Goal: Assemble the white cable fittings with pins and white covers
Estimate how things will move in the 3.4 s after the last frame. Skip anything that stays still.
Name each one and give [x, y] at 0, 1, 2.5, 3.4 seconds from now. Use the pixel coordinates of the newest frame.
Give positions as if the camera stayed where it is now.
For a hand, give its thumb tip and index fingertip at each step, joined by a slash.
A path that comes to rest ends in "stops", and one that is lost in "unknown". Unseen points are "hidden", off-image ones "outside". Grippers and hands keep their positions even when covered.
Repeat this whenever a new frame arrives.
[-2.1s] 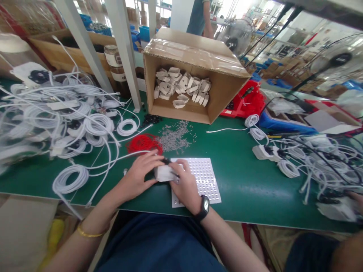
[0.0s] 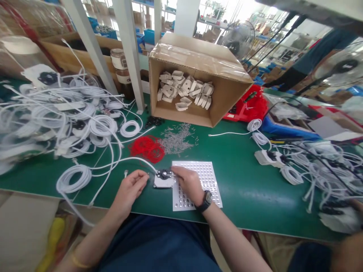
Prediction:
black tweezers: [175, 174] [184, 183] [175, 187] [178, 181]
left hand: [150, 175]/[148, 180] [143, 173]/[143, 168] [158, 171]/[156, 169] [163, 188]/[161, 171]
right hand: [180, 175]/[170, 170] [178, 186]/[174, 185] [179, 187]/[173, 187] [172, 185]/[168, 184]

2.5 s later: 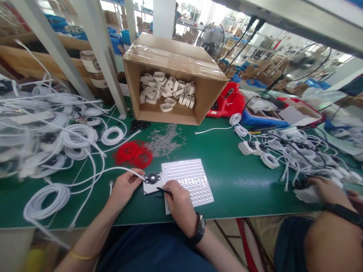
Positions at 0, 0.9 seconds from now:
black tweezers: [164, 190] [167, 183]
left hand: [145, 177]/[144, 175] [153, 193]/[149, 177]
right hand: [169, 190]/[163, 191] [161, 189]/[157, 189]

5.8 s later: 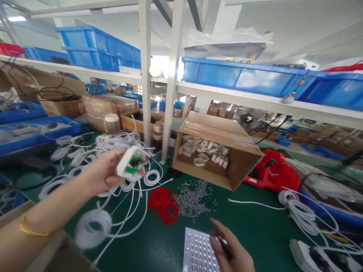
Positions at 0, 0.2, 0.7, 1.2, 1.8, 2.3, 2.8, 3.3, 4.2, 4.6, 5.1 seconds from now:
white cabled fitting with green circuit board: [132, 163] [143, 194] [180, 196] [211, 260] [214, 266] [171, 264] [176, 261] [176, 258] [177, 256] [176, 256] [178, 259]
black tweezers: [224, 245] [180, 212] [202, 241] outside outside [174, 259] [203, 258] [194, 255] [189, 199] [162, 177] [239, 229]
left hand: [130, 151]/[140, 156] [142, 182]/[146, 193] [146, 234]/[155, 208] [148, 209]/[149, 199] [122, 211]/[119, 195] outside/[167, 244] outside/[170, 241] outside/[179, 250] outside/[181, 241] outside/[180, 240] outside/[181, 241]
right hand: [206, 234]/[203, 214] [161, 222]/[175, 186] [168, 209]/[178, 182] outside/[210, 228] outside/[212, 236] outside/[173, 243] [184, 264]/[185, 245] [182, 255]/[183, 246] [181, 199]/[176, 199] [163, 178]/[163, 178] [231, 237]/[232, 238]

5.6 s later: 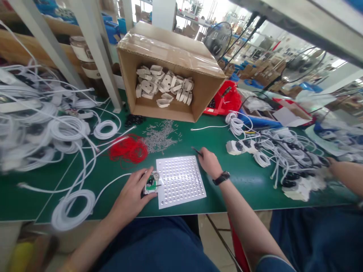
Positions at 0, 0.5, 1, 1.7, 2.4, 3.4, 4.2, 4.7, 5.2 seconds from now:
white cabled fitting with green circuit board: [151, 184] [149, 186] [146, 188] [146, 188] [148, 188] [151, 184] [146, 180] [140, 185] [143, 181]
black tweezers: [198, 152] [155, 182] [145, 185] [150, 182] [114, 164] [211, 153] [209, 155] [142, 184] [150, 171]
left hand: [153, 192]/[151, 168] [155, 192]/[152, 171] [154, 194]/[151, 172] [154, 194]/[151, 172] [153, 194]/[151, 176] [153, 191]/[152, 171] [151, 189]/[147, 169] stops
right hand: [200, 156]/[198, 157] [155, 183]/[149, 183] [155, 182]/[152, 181] [157, 183]/[148, 183] [126, 171]/[126, 168] [211, 158]/[209, 157] [209, 160]/[209, 161] [148, 187]/[143, 188] [150, 174]/[151, 175]

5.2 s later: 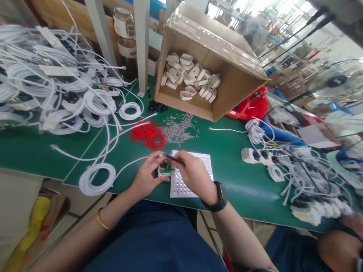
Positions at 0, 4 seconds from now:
white cabled fitting with green circuit board: [165, 168] [172, 172]

